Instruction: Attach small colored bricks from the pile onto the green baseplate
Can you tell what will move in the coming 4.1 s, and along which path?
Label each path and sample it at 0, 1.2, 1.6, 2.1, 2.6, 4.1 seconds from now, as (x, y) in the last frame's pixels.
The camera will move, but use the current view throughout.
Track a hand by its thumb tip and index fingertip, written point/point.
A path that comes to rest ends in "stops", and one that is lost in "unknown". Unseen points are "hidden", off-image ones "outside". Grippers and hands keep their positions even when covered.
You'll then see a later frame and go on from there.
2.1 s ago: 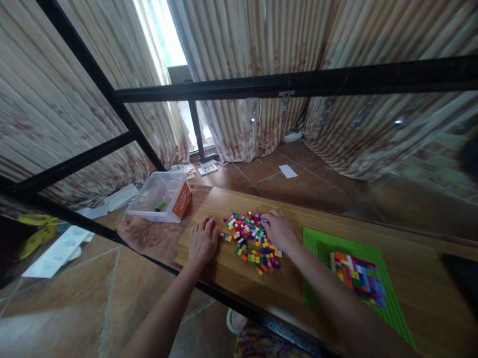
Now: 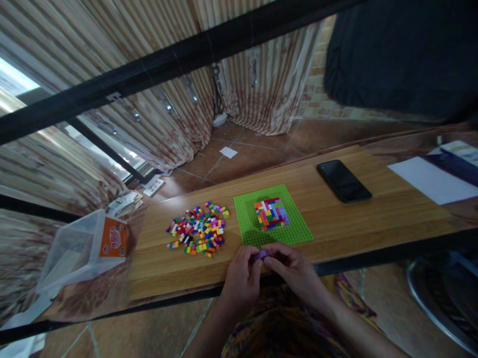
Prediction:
light purple brick: (261, 255) (258, 256) (258, 258) (242, 254) (219, 254) (275, 225)
light purple brick: (264, 254) (261, 256) (260, 258) (247, 255) hidden (227, 239)
left hand: (261, 261)/(264, 258) (258, 261)/(262, 250) (257, 261)/(262, 258) (244, 258)/(244, 253) (218, 255)/(218, 248) (264, 244)/(262, 228)
right hand: (265, 259)/(262, 254) (263, 249)/(263, 260) (257, 249)/(260, 262) (250, 252)/(247, 261) (228, 232)/(223, 232) (278, 227)/(274, 225)

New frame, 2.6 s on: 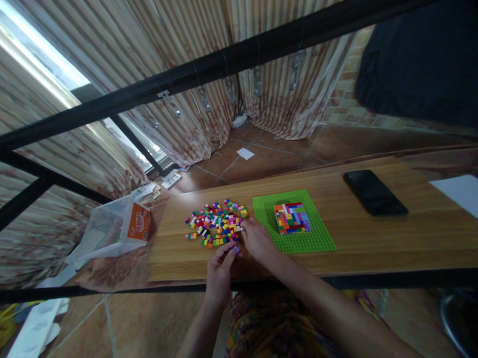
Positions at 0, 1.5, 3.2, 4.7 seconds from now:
light purple brick: (236, 250) (295, 229) stops
left hand: (236, 250)/(235, 244) (282, 246)/(281, 230) (228, 240)/(230, 232) (279, 252)/(282, 243)
right hand: (245, 230)/(239, 229) (298, 231)/(294, 228) (302, 224)/(304, 215) (306, 228)/(303, 227)

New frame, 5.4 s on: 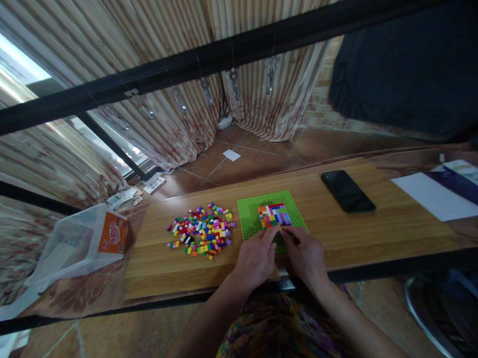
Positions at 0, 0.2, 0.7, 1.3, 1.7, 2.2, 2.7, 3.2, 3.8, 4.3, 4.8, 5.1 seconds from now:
small purple brick: (232, 225) (232, 225) (232, 225) (232, 225) (233, 228) (250, 237) (275, 250) (281, 245) (284, 227) (284, 224) stops
left hand: (273, 246)/(282, 228) (274, 249)/(282, 228) (279, 249)/(281, 228) (262, 256)/(262, 232) (233, 230)/(233, 225) (242, 230)/(245, 232) (274, 248)/(277, 248) (277, 246)/(275, 237) (264, 246)/(264, 236) stops
right hand: (283, 231)/(279, 230) (284, 231)/(280, 230) (284, 235)/(281, 232) (289, 243)/(288, 237) (287, 243)/(286, 239) (285, 246)/(280, 241) (276, 256)/(270, 246) (283, 249)/(278, 243) (286, 230)/(279, 223) (287, 229)/(282, 223) (284, 225)/(282, 223) (284, 223)/(284, 223)

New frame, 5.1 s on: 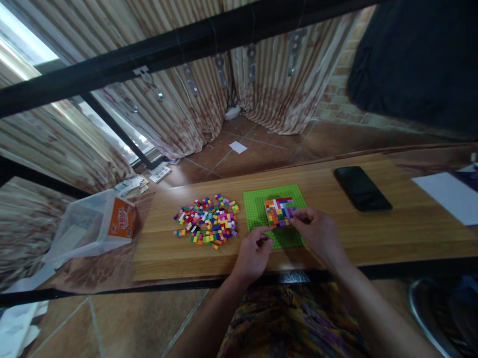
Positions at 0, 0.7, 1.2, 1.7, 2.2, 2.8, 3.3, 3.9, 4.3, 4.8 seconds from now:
light purple brick: (235, 234) (234, 230) (270, 248) (298, 225) (290, 223) stops
left hand: (272, 242)/(273, 232) (235, 236)/(235, 233) (267, 250)/(272, 248) (272, 250)/(274, 247) (262, 246)/(266, 244) (243, 234)/(247, 233) (226, 228)/(228, 221) (231, 230)/(234, 225) (241, 229)/(243, 230) (276, 228)/(278, 227)
right hand: (292, 218)/(292, 218) (298, 223)/(296, 221) (269, 248)/(263, 251) (298, 226)/(297, 227) (291, 223)/(293, 225) (295, 219)/(294, 223) (294, 218)/(296, 223) (303, 221)/(301, 225) stops

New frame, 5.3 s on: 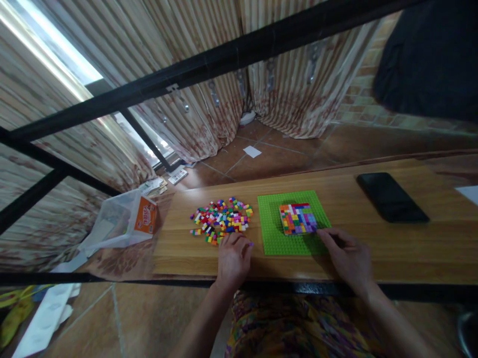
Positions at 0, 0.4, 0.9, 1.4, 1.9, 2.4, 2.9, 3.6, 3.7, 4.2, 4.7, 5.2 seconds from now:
small yellow brick: hidden hidden hidden hidden hidden (278, 258) (288, 256) (321, 237) (319, 239) (328, 242) stops
left hand: (250, 245)/(253, 246) (235, 250)/(235, 242) (223, 253)/(228, 247) (215, 248)/(219, 239) (220, 244)/(222, 240) (278, 265)/(275, 262) (286, 260)/(284, 256) (277, 253)/(279, 245) (278, 249)/(279, 242) (289, 233)/(293, 232) (289, 232)/(291, 230) (291, 233)/(297, 233)
right hand: (320, 233)/(318, 234) (320, 233)/(320, 235) (320, 233)/(320, 235) (321, 234)/(320, 235) (321, 235)/(321, 236) (280, 261)/(278, 258) (290, 255)/(288, 258) (321, 238)/(319, 238) (319, 240)/(317, 239) (328, 243)/(326, 243) stops

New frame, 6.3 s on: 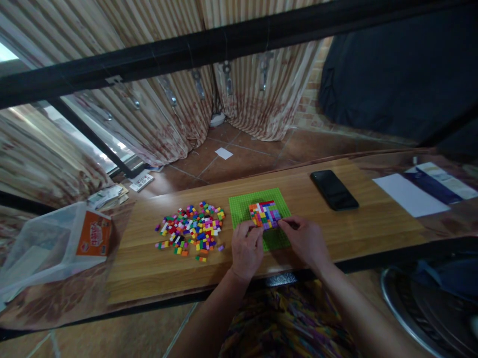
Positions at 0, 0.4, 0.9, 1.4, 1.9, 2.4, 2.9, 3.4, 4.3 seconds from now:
right hand: (280, 220)/(279, 224) (278, 222)/(277, 223) (283, 224)/(277, 222) (283, 223)/(280, 223) (282, 221)/(279, 224) (280, 221)/(279, 226) (280, 232)/(280, 229) (289, 227)/(286, 226) (284, 222)/(281, 223)

